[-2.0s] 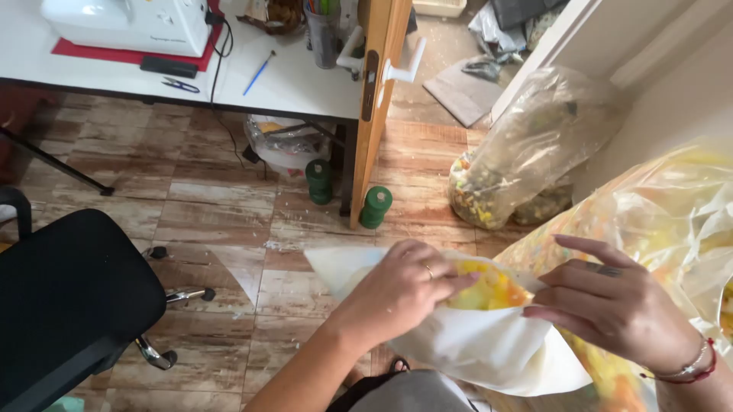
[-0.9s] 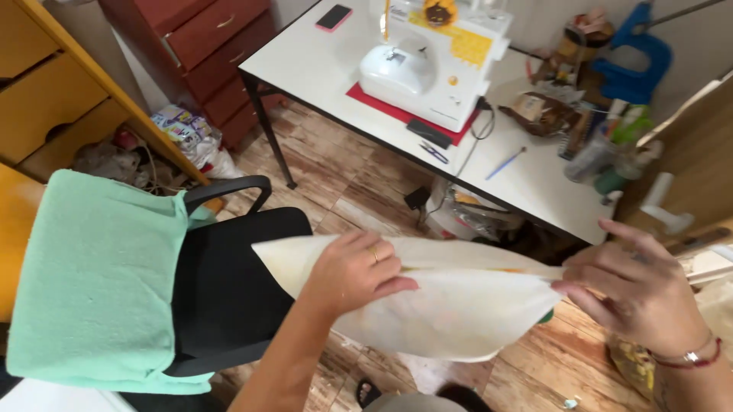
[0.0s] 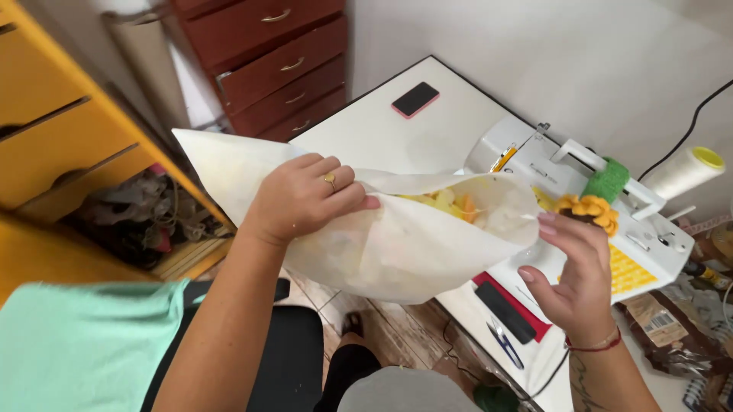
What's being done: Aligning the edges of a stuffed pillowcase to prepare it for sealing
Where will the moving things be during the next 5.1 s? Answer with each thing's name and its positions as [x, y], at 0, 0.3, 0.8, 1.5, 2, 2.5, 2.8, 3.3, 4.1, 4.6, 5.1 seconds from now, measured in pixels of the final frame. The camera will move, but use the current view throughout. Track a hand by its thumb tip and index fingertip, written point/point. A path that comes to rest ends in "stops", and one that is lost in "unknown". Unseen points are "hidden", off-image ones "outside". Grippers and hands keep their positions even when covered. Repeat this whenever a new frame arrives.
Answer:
white stuffed pillowcase: [372, 235] [366, 128] [362, 79] [403, 93] [396, 100] [393, 113] [395, 102] [404, 95] [402, 109] [406, 115] [408, 116]
left hand: [382, 198]/[345, 199] [376, 103]/[355, 103] [387, 58]/[364, 43] [411, 77]/[416, 68] [417, 80]/[402, 74] [391, 115]/[395, 117] [420, 94]/[414, 81] [437, 95]/[430, 82] [429, 104]/[415, 83] [433, 104]/[417, 86] [429, 105]/[434, 92]
right hand: [523, 267]/[545, 230] [482, 174]/[488, 145] [423, 151]/[432, 164] [483, 157]/[482, 154] [484, 167]/[497, 166] [479, 169]/[491, 165] [474, 168]/[493, 173] [475, 158]/[487, 156] [490, 174]/[506, 174] [497, 179]/[519, 182] [510, 188]/[522, 187]

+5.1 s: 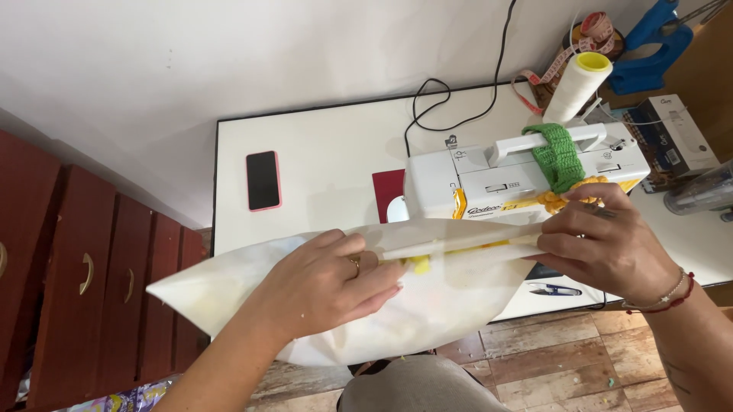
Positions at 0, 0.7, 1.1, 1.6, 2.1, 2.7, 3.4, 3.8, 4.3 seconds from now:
left hand: [392, 274]/[393, 269] [411, 298]/[447, 261] [406, 277]/[400, 265] [412, 271]/[372, 282] [401, 279]/[369, 275] [402, 265]/[366, 283] [405, 274]/[368, 274] [403, 269]/[381, 269] [397, 264]/[386, 276]
right hand: [531, 252]/[544, 245] [525, 271]/[537, 254] [532, 280]/[552, 262] [523, 261]/[568, 266] [528, 276]/[563, 266] [519, 256]/[557, 257] [512, 267]/[536, 259] [517, 254]/[527, 246] [418, 279]/[433, 271]

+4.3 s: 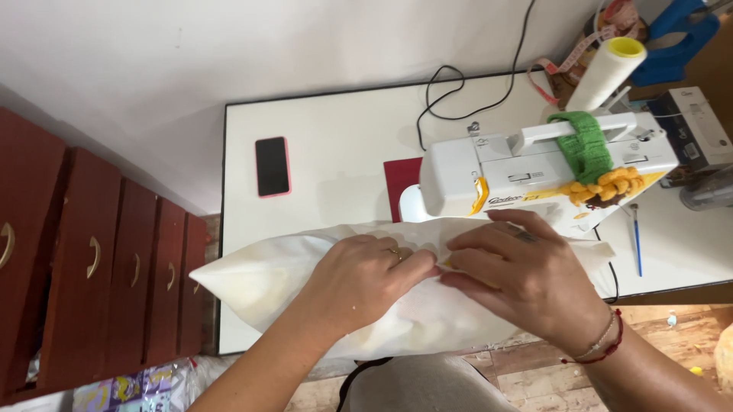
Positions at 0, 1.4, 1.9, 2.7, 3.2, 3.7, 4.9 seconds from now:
white stuffed pillowcase: [401, 298] [401, 285] [401, 282] [394, 280] [387, 284] [394, 288] [410, 288]
left hand: [417, 257]/[406, 269] [389, 254]/[408, 233] [387, 250]/[371, 248] [368, 268]/[332, 253] [368, 266]/[321, 256] [435, 267]/[410, 247] [432, 253]/[432, 250]
right hand: [441, 273]/[456, 265] [463, 250]/[476, 257] [460, 244]/[480, 257] [450, 248]/[475, 261] [444, 255]/[469, 269] [454, 255]/[476, 266] [520, 246]/[525, 233]

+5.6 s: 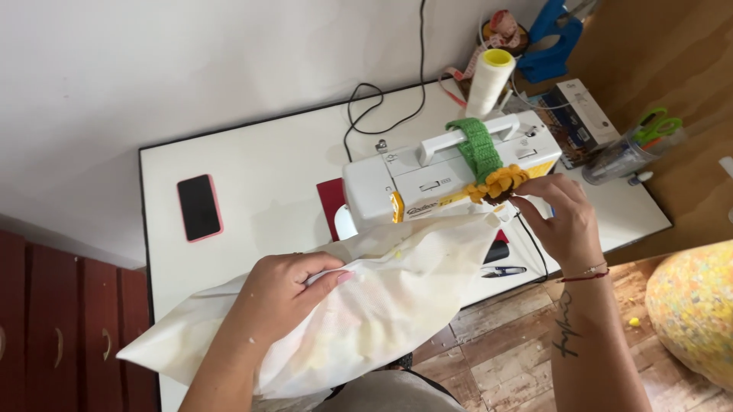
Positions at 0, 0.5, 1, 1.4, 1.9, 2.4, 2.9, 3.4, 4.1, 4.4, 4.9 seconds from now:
white stuffed pillowcase: [344, 307] [348, 306] [344, 310] [335, 321] [333, 325] [333, 325] [334, 325] [333, 327] [338, 327] [342, 327] [357, 315]
sewing pin: hidden [517, 200] [444, 239] [362, 284] [359, 282] [351, 281] hidden hidden [364, 287] [365, 294] [377, 270]
left hand: [345, 274]/[337, 280] [346, 274]/[344, 279] [346, 272]/[347, 277] [349, 278]/[348, 285] [350, 278]/[348, 284] [350, 281]/[350, 282] [349, 280]/[353, 279] [346, 283]/[344, 263] [340, 293]/[349, 293] [345, 296]/[355, 295] [309, 291]/[296, 292]
right hand: [514, 200]/[520, 193] [526, 197]/[524, 199] [582, 249]/[581, 273] [377, 292]/[379, 300] [372, 287]/[375, 299] [358, 285]/[363, 293] [365, 282]/[370, 290] [376, 276]/[377, 278] [379, 288]/[379, 282] [373, 297]/[374, 288] [397, 274]/[392, 255]

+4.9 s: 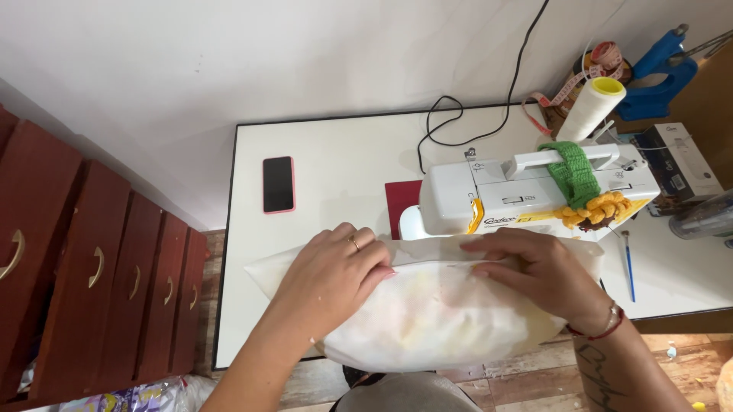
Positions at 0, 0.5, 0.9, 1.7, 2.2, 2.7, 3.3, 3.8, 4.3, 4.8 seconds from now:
white stuffed pillowcase: [429, 303] [427, 305] [405, 300] [414, 296] [417, 296] [415, 295] [388, 305] [382, 302] [388, 301] [392, 300]
sewing pin: hidden hidden hidden hidden [608, 224] [526, 240] [386, 268] [380, 264] [387, 262] [390, 263]
left hand: [391, 270]/[377, 269] [392, 275]/[382, 271] [381, 275]/[372, 275] [367, 270]/[358, 276] [366, 266]/[365, 264] [369, 264]/[368, 268] [369, 263]/[365, 272] [372, 263]/[369, 268] [375, 270]/[366, 259] [356, 266]/[367, 269]
right hand: [473, 274]/[470, 256] [470, 270]/[472, 260] [494, 283]/[503, 254] [614, 224]/[621, 219] [612, 225]/[619, 219] [709, 291]/[709, 274] [402, 276]/[401, 278] [389, 269]/[389, 271] [397, 264]/[394, 261] [404, 259]/[403, 257]

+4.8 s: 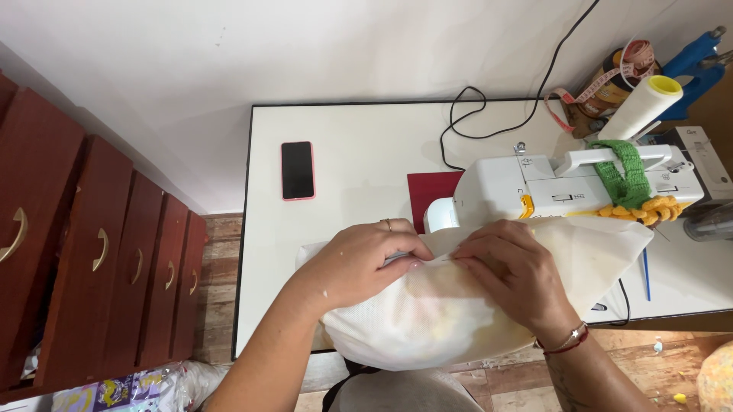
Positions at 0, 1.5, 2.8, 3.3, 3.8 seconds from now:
white stuffed pillowcase: [452, 298] [452, 303] [430, 285] [439, 285] [434, 294]
sewing pin: [448, 259] [446, 270] [405, 255] [412, 251] hidden
left hand: [418, 261]/[426, 264] [386, 284]/[355, 278] [341, 277]/[313, 264] [380, 290]/[346, 256] [468, 259]/[444, 252]
right hand: [463, 255]/[462, 253] [456, 268]/[454, 265] [636, 234]/[650, 231] [680, 240]/[703, 237] [609, 268]/[589, 231]

